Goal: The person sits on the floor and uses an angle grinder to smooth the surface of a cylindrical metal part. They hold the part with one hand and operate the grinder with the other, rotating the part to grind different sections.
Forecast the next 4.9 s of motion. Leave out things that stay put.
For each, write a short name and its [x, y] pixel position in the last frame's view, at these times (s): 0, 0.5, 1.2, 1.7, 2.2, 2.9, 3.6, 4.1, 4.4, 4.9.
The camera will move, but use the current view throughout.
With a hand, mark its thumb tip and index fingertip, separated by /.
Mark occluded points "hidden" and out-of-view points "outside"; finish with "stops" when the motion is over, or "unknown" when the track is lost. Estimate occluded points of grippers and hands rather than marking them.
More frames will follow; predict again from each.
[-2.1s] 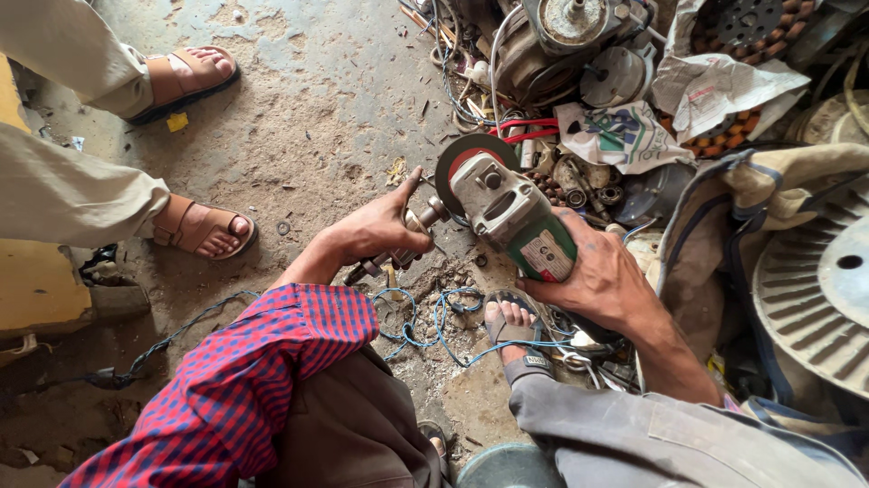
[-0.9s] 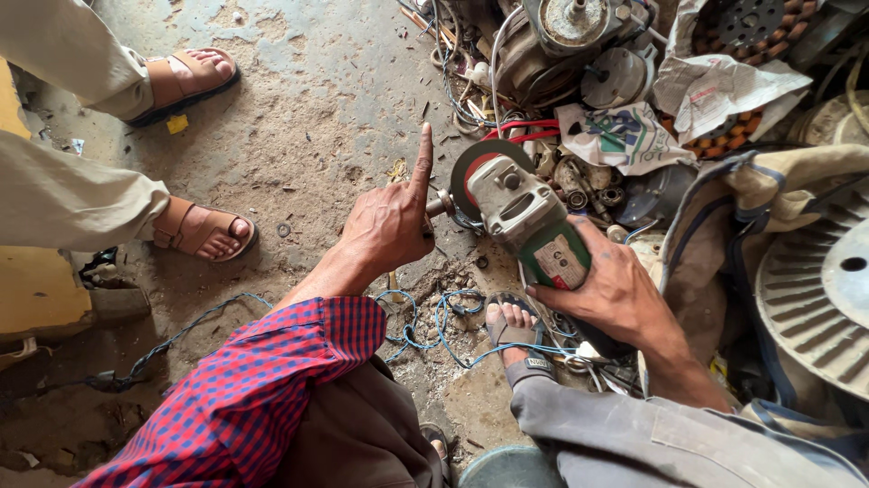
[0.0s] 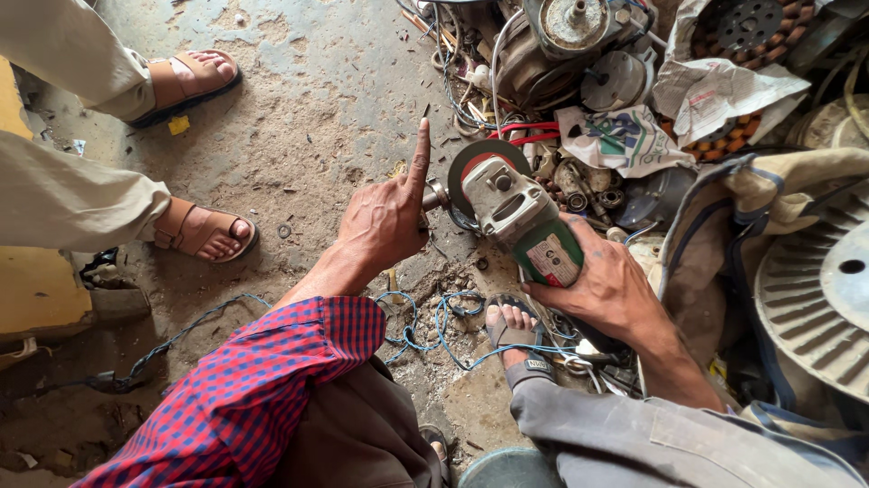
left hand: [410, 221]/[417, 122] [410, 215]/[424, 119] [415, 205]/[430, 120] [413, 197]/[426, 116] [423, 202]/[435, 120] [426, 191]/[436, 120] [435, 191]/[435, 121] [426, 201]/[434, 118] [417, 213]/[422, 117] [430, 227]/[409, 118]

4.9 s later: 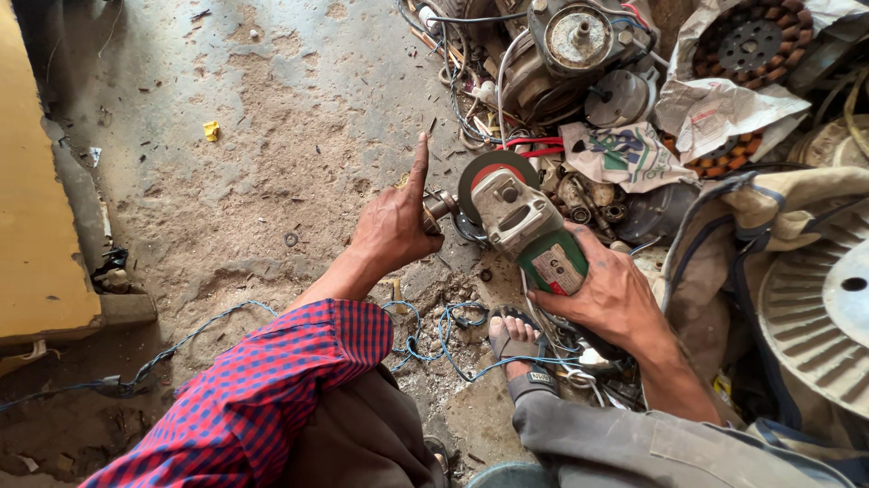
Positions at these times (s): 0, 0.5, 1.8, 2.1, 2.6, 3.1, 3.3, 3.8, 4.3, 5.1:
green and grey angle grinder: [527, 232] [527, 231] [536, 224] [531, 228] [533, 227] [533, 232] [531, 236] [550, 245] [539, 253] [534, 254]
cylindrical metal rotor with shaft: [413, 224] [414, 226] [415, 238] [416, 239] [413, 240] [413, 244] [413, 243] [424, 243] stops
left hand: [432, 237]/[414, 131] [434, 237]/[410, 136] [443, 245]/[418, 160] [442, 248]/[422, 163] [436, 249]/[417, 167] [443, 250]/[426, 171] [436, 252]/[421, 176] [443, 260]/[425, 170] stops
right hand: [533, 296]/[558, 226] [534, 297]/[559, 225] [541, 288]/[562, 222] [539, 292]/[561, 230] [539, 293]/[559, 230] [537, 295]/[556, 232] [537, 297]/[556, 233] [544, 308]/[574, 252] [536, 313]/[560, 258] [533, 314]/[557, 262]

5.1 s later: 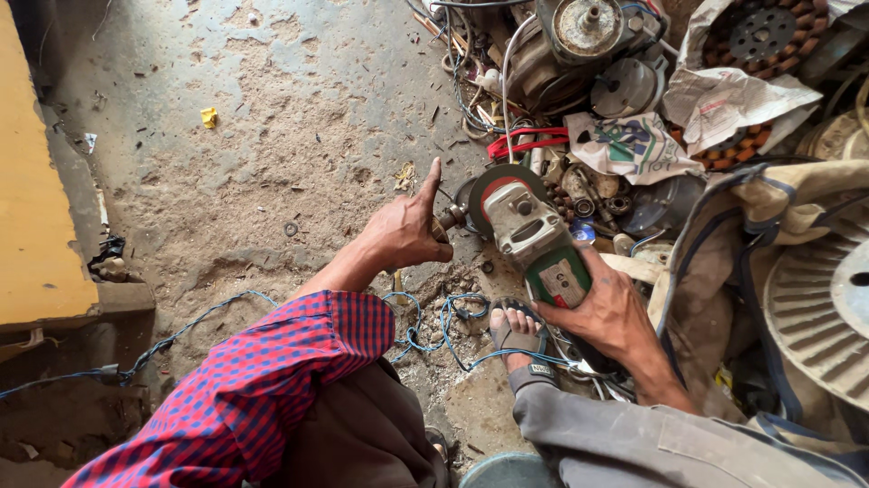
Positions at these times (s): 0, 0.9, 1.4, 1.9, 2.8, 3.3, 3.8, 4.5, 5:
green and grey angle grinder: [538, 245] [542, 243] [544, 240] [619, 192] [762, 345] [655, 365] [613, 355] [597, 338] [594, 340]
cylindrical metal rotor with shaft: [425, 233] [424, 234] [425, 234] [429, 205] [387, 395] [385, 343] [412, 331] [412, 331] [413, 348]
left hand: [443, 252]/[426, 156] [442, 255]/[428, 158] [439, 255]/[427, 158] [431, 229]/[433, 117] [424, 399]/[368, 306] [422, 364]/[343, 277] [443, 355]/[383, 269] [440, 349]/[393, 275] [438, 353]/[399, 289]
right hand: [536, 306]/[562, 254] [539, 301]/[566, 247] [539, 301]/[566, 248] [596, 261]/[632, 200] [737, 453]/[729, 349] [629, 457]/[640, 384] [590, 434]/[613, 353] [574, 416]/[602, 343] [572, 420]/[597, 348]

